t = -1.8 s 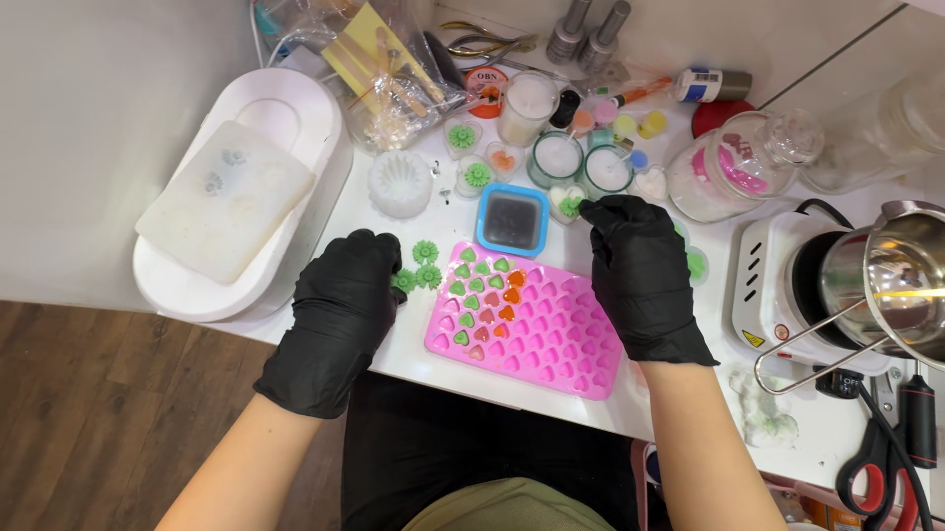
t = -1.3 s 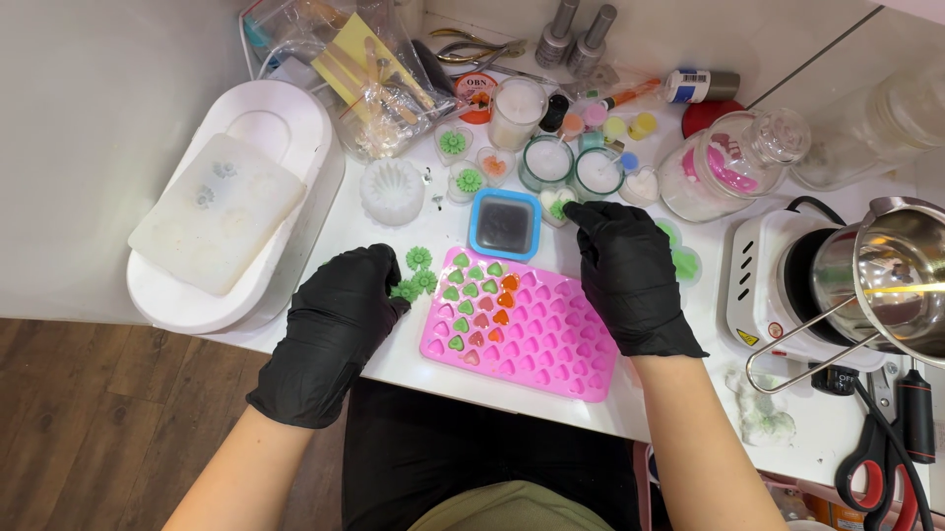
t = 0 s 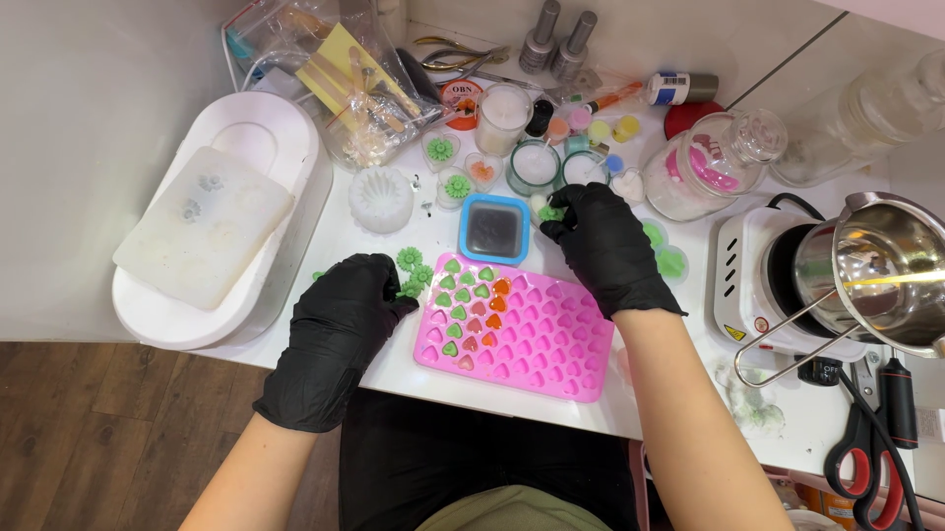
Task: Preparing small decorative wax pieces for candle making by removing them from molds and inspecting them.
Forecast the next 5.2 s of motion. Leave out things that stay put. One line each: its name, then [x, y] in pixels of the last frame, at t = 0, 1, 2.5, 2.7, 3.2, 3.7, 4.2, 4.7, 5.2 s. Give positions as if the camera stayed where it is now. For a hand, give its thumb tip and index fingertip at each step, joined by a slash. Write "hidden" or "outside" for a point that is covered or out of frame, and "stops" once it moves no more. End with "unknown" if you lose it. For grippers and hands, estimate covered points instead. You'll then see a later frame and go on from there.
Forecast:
green wax flower: [409, 289] [412, 287] [548, 284] [581, 282] [660, 237] [626, 192] [617, 189] stops
left hand: [413, 309]/[388, 295] [414, 306]/[391, 295] [535, 309]/[531, 294] [567, 306]/[564, 294] [638, 244]/[640, 241] [634, 194]/[613, 205] [608, 187]/[597, 185] [607, 192]/[599, 190] [624, 199]/[606, 182]
right hand: [547, 225]/[557, 203] [566, 224]/[562, 208] [565, 303]/[553, 277] [591, 301]/[579, 279] [675, 272]/[660, 252] [648, 296]/[635, 268] [637, 302]/[623, 272] [628, 308]/[615, 276] [621, 310]/[607, 280]

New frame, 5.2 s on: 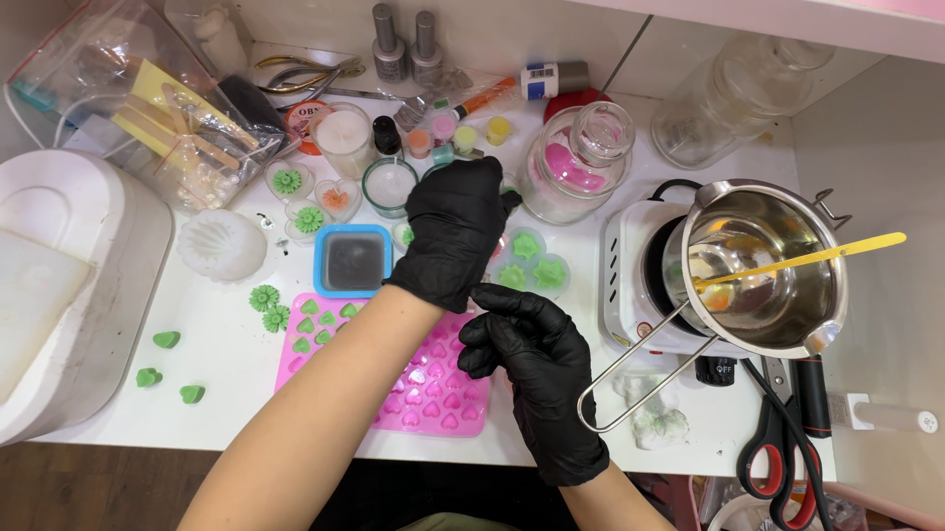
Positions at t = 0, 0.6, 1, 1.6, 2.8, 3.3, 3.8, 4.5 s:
green wax flower: [276, 317] [276, 317] [276, 317] [282, 336] [400, 190] [402, 191] stops
green wax flower: [264, 298] [264, 298] [264, 298] [264, 298] [264, 298] [264, 298] [264, 298] [275, 319]
left hand: [513, 199]/[491, 184] [493, 184]/[474, 175] [235, 286]/[235, 271] [287, 340]/[283, 318] [392, 184]/[382, 171] [391, 180]/[380, 181] [232, 324]/[211, 303] [289, 327]/[267, 299]
right hand: [496, 327]/[485, 294] [495, 332]/[482, 298] [493, 324]/[476, 291] [447, 341]/[432, 315] [463, 343]/[442, 319] [456, 347]/[438, 325] [456, 351]/[435, 325] [436, 357]/[419, 335]

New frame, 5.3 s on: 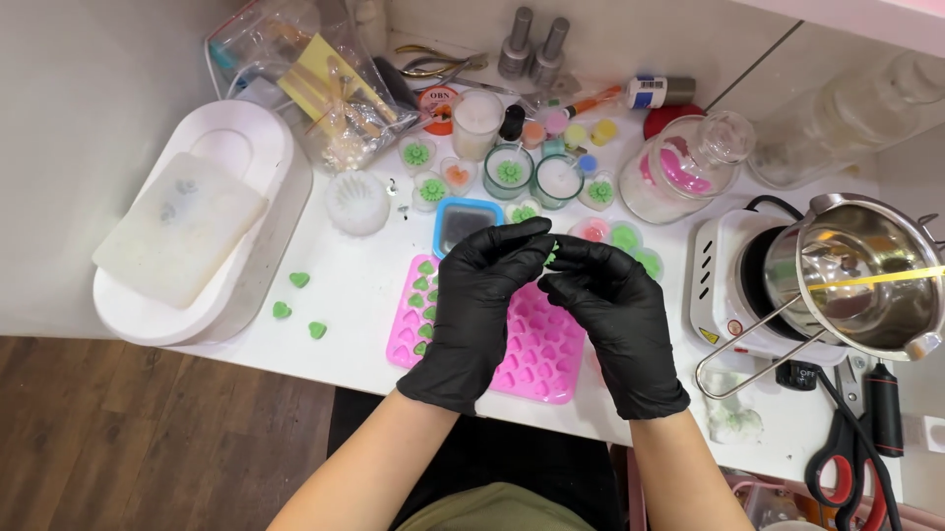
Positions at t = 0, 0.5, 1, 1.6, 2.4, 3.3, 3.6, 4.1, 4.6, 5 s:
green wax flower: [551, 252] [552, 229] [560, 160] [553, 157] stops
green wax heart: [316, 329] [316, 329] [316, 329] [316, 329] [316, 329] [316, 329] [340, 298] [422, 296] [461, 267] [398, 134]
left hand: [540, 258]/[541, 229] [536, 256]/[535, 227] [403, 263]/[399, 239] [386, 279]/[388, 257] [394, 278]/[400, 259] [283, 323]/[279, 299] [295, 323]/[281, 300] [409, 322]/[374, 277] [461, 280]/[447, 229] [408, 141]/[394, 131]
right hand: [561, 285]/[564, 245] [568, 242]/[567, 219] [568, 165]/[588, 142] [579, 161]/[605, 140] [574, 195]/[559, 171] [352, 313]/[326, 280] [336, 318]/[334, 292] [458, 283]/[433, 269] [493, 262]/[479, 252] [536, 251]/[516, 230]

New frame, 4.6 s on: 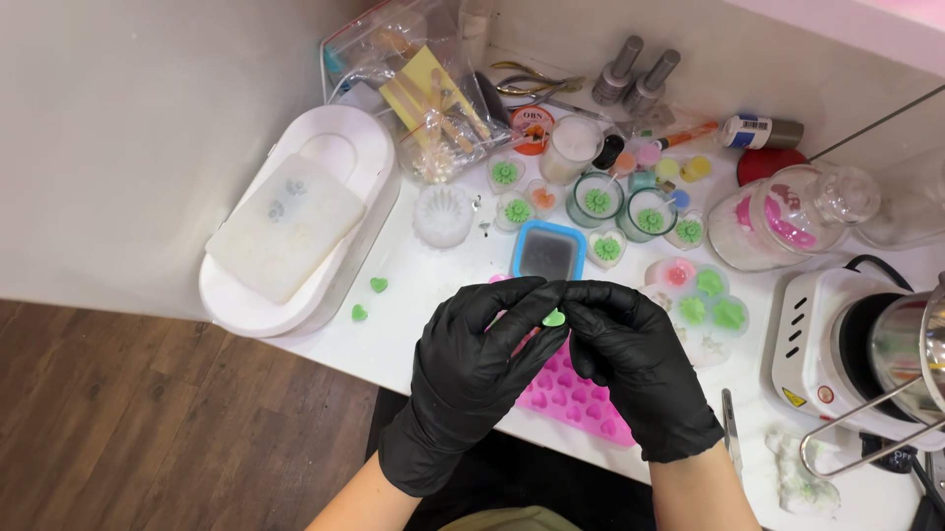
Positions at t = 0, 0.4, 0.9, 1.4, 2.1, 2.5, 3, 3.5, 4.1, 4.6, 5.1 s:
green wax heart: [552, 317] [494, 169] [520, 160] [512, 163] [515, 160] [515, 158] [515, 132] hidden hidden hidden hidden
left hand: [555, 334]/[555, 285] [502, 175]/[489, 164] [523, 179]/[517, 139] [512, 180]/[512, 142] [495, 149]/[507, 139] [508, 165]/[510, 149] [516, 139]/[513, 122] [509, 153]/[514, 138] [507, 149]/[506, 146] [504, 151]/[514, 149] [500, 146]/[525, 135]
right hand: [578, 313]/[561, 298] [627, 308]/[602, 281] [639, 319]/[617, 297] [638, 320]/[613, 302] [635, 325]/[613, 304] [633, 324]/[608, 306] [632, 324]/[607, 308] [635, 325]/[609, 308] [633, 323]/[606, 309] [634, 325]/[607, 312] [632, 331]/[607, 314]

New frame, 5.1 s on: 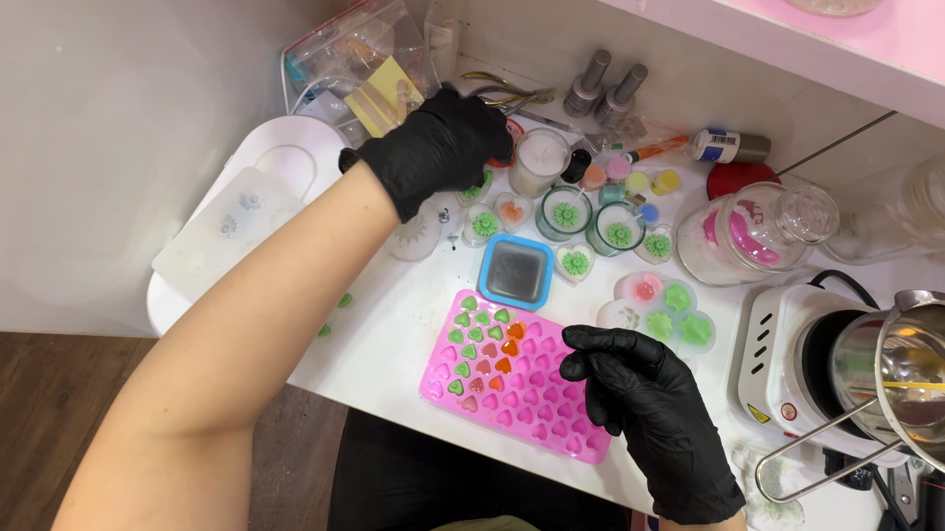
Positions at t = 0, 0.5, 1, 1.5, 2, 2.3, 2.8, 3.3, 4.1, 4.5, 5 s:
green wax heart: [323, 329] [328, 332] [332, 334] [493, 397] [512, 313] [523, 264] [492, 206] [481, 210] stops
green wax heart: [345, 299] [345, 299] [345, 299] [345, 299] [345, 299] [345, 299] [345, 299] [345, 299] [392, 330] [416, 347] [535, 389]
left hand: [473, 167]/[497, 156] [341, 278]/[346, 253] [353, 351]/[349, 320] [492, 424]/[494, 360] [496, 398]/[491, 361] [441, 344]/[431, 309] [436, 332]/[430, 300] [436, 335]/[430, 303] [391, 331]/[391, 292] [433, 350]/[412, 315] [543, 416]/[539, 354]
right hand: [600, 362]/[577, 342] [584, 364]/[559, 340] [546, 383]/[524, 357] [525, 399]/[522, 364] [522, 386]/[522, 337] [544, 278]/[548, 231] [509, 213]/[489, 168] [506, 212]/[477, 179] [591, 268]/[592, 226] [582, 368]/[574, 322] [576, 386]/[555, 361]

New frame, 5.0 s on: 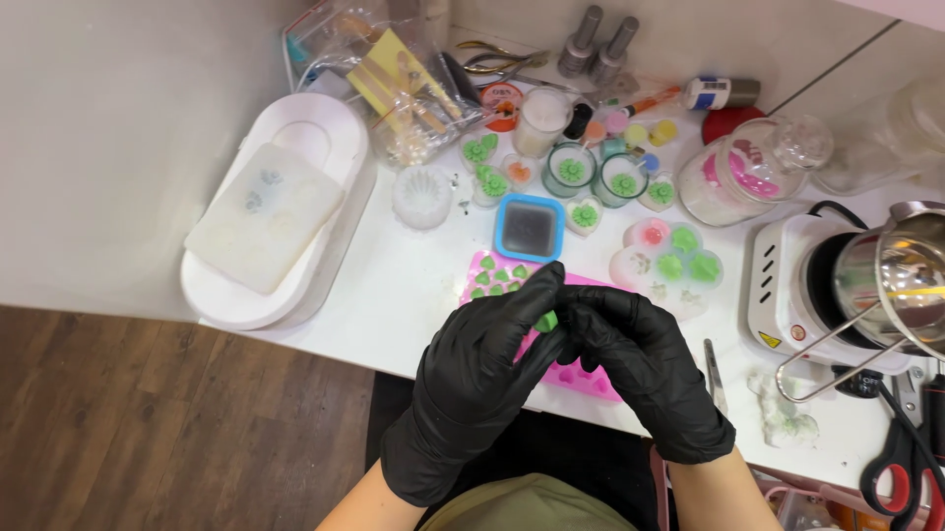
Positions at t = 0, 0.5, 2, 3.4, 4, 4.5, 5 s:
green wax heart: [546, 320] [562, 285] [615, 197] [589, 195] stops
pink silicone heart mold: [554, 327] [554, 327] [554, 327] [536, 313] stops
left hand: [557, 340]/[551, 274] [556, 324]/[552, 270] [442, 288]/[447, 266] [485, 246]/[472, 251] [485, 250]/[483, 251] [485, 248]/[481, 251] [488, 255]/[480, 225]
right hand: [583, 320]/[560, 302] [565, 302]/[564, 283] [601, 199]/[609, 191] [483, 294]/[493, 244] [484, 281]/[492, 238] stops

